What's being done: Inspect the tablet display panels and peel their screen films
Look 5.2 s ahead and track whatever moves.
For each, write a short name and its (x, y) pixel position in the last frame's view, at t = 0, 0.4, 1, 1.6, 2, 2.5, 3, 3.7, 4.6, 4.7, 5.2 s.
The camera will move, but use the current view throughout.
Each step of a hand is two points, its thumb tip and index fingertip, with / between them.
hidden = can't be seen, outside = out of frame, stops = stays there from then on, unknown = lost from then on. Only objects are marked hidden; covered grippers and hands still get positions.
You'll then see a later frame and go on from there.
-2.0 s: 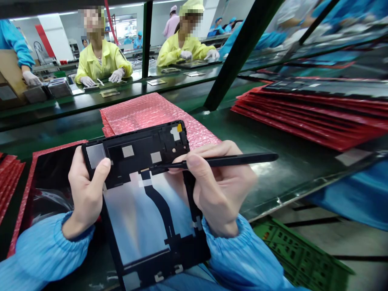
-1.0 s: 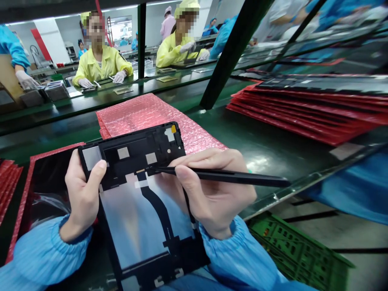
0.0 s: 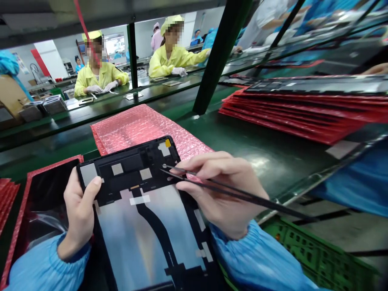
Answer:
black tablet display panel: (145, 230) (144, 228) (144, 227) (145, 228) (145, 228) (146, 229) (145, 229) (148, 230) (127, 212) stops
black tweezers: (233, 192) (223, 194) (225, 185) (228, 197) (226, 198) (226, 195) (225, 188) (318, 178) (200, 250) (201, 249) (207, 253)
left hand: (99, 175)/(96, 166) (98, 176)/(96, 170) (99, 176)/(95, 165) (99, 176)/(97, 168) (99, 176)/(97, 169) (99, 177)/(98, 170) (100, 176)/(98, 170) (102, 173)/(101, 165) (80, 158)/(78, 151) (79, 159)/(77, 151) (81, 159)/(81, 152)
right hand: (173, 183)/(193, 180) (166, 184)/(180, 180) (169, 176)/(182, 175) (168, 183)/(181, 185) (169, 181)/(182, 186) (169, 179)/(179, 184) (170, 178)/(184, 181) (264, 176)/(249, 193) (179, 252)/(169, 252) (179, 252)/(168, 252) (183, 255)/(170, 254)

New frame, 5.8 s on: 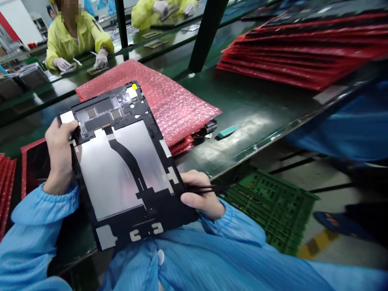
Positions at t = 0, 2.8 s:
black tablet display panel: (123, 164) (115, 150)
black tweezers: (203, 188) (256, 119)
left hand: (76, 124)/(80, 126) (122, 201)/(136, 200)
right hand: (180, 198)/(165, 197) (225, 98)/(208, 93)

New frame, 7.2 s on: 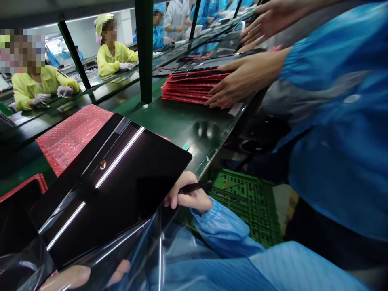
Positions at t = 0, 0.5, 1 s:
black tablet display panel: (112, 188) (119, 194) (118, 204)
black tweezers: (193, 188) (225, 201) (177, 150)
clear screen film: (121, 255) (131, 272) (125, 196)
right hand: (172, 198)/(172, 212) (190, 213)/(196, 218) (140, 133)/(145, 121)

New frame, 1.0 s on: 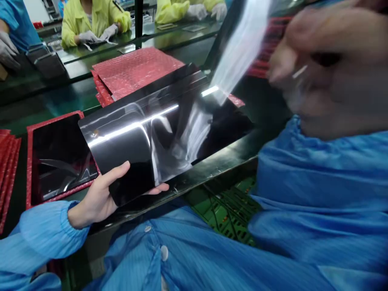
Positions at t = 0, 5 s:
black tablet display panel: (167, 136) (153, 93)
black tweezers: (324, 59) (206, 51)
clear screen film: (179, 129) (153, 96)
pink bubble wrap sleeve: (139, 71) (150, 136)
left hand: (131, 162)/(155, 173) (120, 113)/(107, 127)
right hand: (273, 25)/(296, 3) (179, 72)/(179, 74)

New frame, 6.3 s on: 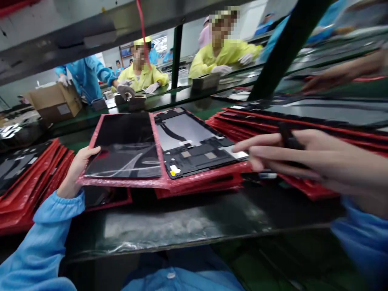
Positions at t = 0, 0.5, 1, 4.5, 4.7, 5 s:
black tablet display panel: (126, 146) (97, 174) (100, 165) stops
black tweezers: (291, 144) (295, 154) (350, 181) hidden hidden (284, 144)
clear screen film: (126, 149) (97, 176) (100, 167) stops
pink bubble wrap sleeve: (126, 179) (98, 205) (81, 164) stops
black tablet display panel: (194, 141) (194, 141) (194, 141) (217, 176) (203, 129) (209, 129)
left hand: (102, 150)/(105, 151) (83, 181)/(81, 180) (89, 173)/(79, 170) (143, 135)/(150, 131) (135, 129)/(140, 120) (158, 143)/(158, 136)
right hand: (245, 151)/(232, 150) (252, 160)/(237, 162) (299, 169)/(280, 174) unknown

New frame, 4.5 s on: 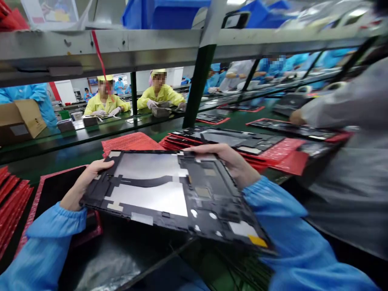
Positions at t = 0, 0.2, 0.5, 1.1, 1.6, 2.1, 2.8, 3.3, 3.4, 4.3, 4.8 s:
black tweezers: hidden hidden (203, 167) (219, 196) (209, 207) (213, 207) (212, 207) (213, 210) (214, 211) (205, 205) (210, 209)
black tablet display panel: (173, 194) (154, 158) (154, 160) (174, 200) (168, 210) (168, 206) (168, 208) (167, 208) (167, 209) (160, 205) (161, 206)
left hand: (112, 161)/(118, 157) (104, 157)/(109, 148) (126, 169)/(125, 162) (127, 165)/(137, 167) (125, 174)/(133, 182) (126, 175)/(129, 185) (130, 167)/(128, 176) (130, 166)/(127, 175) (130, 166)/(127, 175) (131, 168)/(127, 178) (132, 167)/(129, 174)

